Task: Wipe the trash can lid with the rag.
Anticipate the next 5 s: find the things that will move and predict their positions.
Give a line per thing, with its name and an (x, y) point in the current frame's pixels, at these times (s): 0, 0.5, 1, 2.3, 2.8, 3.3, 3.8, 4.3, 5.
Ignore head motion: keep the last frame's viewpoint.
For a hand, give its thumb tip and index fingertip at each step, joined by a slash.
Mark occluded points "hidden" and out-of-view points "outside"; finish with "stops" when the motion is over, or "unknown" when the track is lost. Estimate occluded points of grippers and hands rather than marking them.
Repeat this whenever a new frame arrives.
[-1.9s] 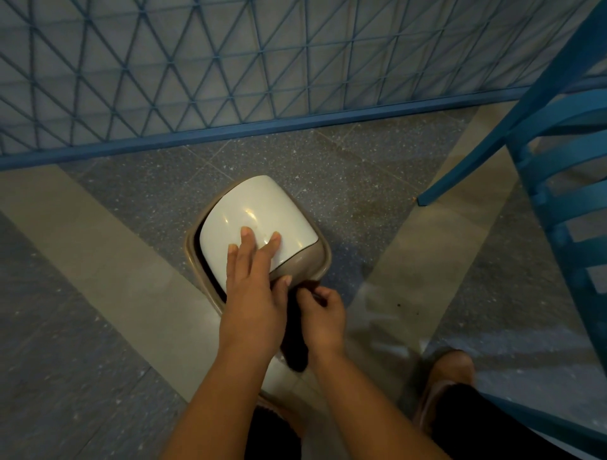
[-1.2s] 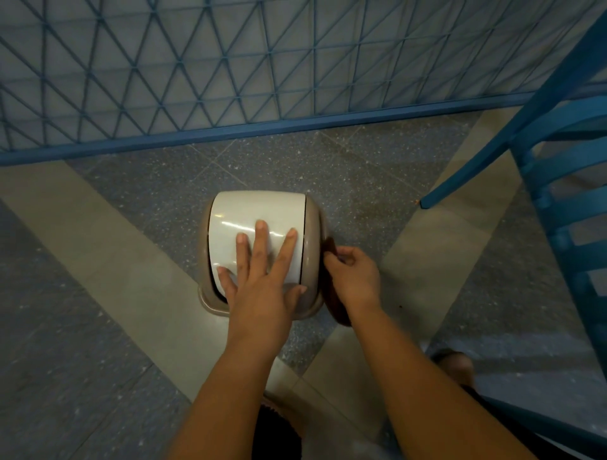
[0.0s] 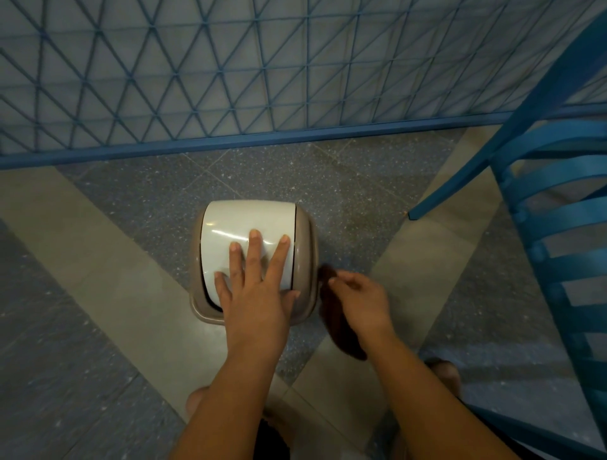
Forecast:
small brown trash can with white swing lid: (253, 261) (251, 260) (248, 260) (241, 261) (263, 265) (276, 287) (272, 282) (277, 281) (272, 268)
dark brown rag: (337, 318) (315, 286) (304, 281) (301, 316) (352, 284) (339, 292) (344, 300) (307, 345) (337, 328)
left hand: (294, 283)/(280, 231) (293, 285)/(279, 233) (289, 282)/(276, 231) (258, 271)/(232, 223) (235, 254)/(212, 213) (280, 291)/(226, 229) (275, 287)/(220, 219) (270, 280)/(224, 228) (288, 299)/(218, 235)
right hand: (332, 278)/(329, 274) (322, 271)/(311, 252) (311, 256)/(304, 236) (302, 291)/(311, 278) (340, 261)/(341, 251) (346, 283)/(343, 266) (354, 286)/(348, 265) (316, 336)/(305, 316) (342, 307)/(337, 289)

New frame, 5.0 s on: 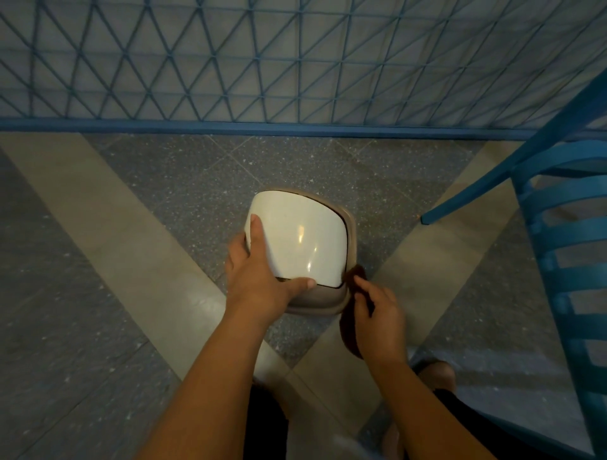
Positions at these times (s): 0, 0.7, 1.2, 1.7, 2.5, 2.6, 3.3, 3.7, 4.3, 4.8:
small brown trash can with white swing lid: (300, 248) (303, 246) (293, 253) (288, 267) (291, 270) (295, 264) (305, 262) (301, 266) (301, 253) (303, 233)
dark brown rag: (351, 313) (300, 335) (376, 301) (268, 228) (280, 217) (289, 205) (362, 264) (373, 276) (362, 266) (361, 250)
left hand: (312, 278)/(252, 212) (310, 278)/(255, 207) (272, 277)/(230, 210) (286, 284)/(246, 217) (286, 286)/(251, 212) (286, 285)/(249, 211) (287, 285)/(254, 206) (269, 281)/(226, 218) (255, 254)/(250, 233) (258, 230)/(252, 210)
right hand: (358, 294)/(354, 276) (303, 345)/(296, 311) (383, 285)/(383, 266) (280, 228)/(276, 205) (292, 217)/(281, 200) (302, 201)/(296, 186) (371, 244)/(359, 231) (387, 260)/(387, 244) (363, 255)/(361, 236) (364, 238)/(365, 221)

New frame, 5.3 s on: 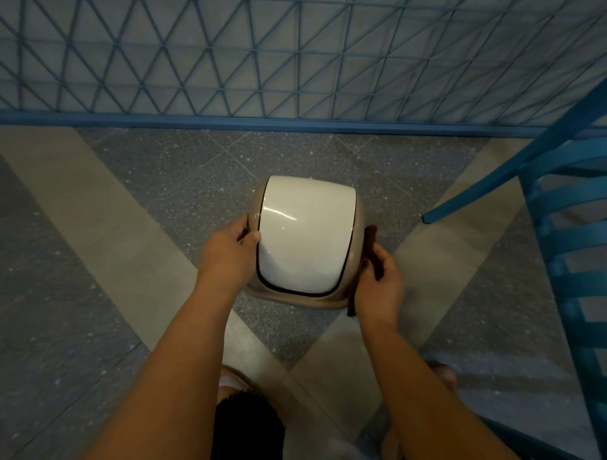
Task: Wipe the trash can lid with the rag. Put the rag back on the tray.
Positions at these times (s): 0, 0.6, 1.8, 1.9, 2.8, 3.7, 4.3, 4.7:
dark brown rag: (366, 266) (366, 254) (361, 241) (352, 245) (410, 233) outside outside outside
left hand: (255, 230)/(259, 213) (255, 230)/(250, 210) (338, 194)/(339, 191) (320, 183)/(324, 183) (352, 202)/(377, 183) outside outside outside
right hand: (366, 261)/(372, 244) (373, 244)/(373, 227) (413, 202)/(367, 200) (378, 222)/(363, 207) (417, 208)/(406, 194) outside outside outside

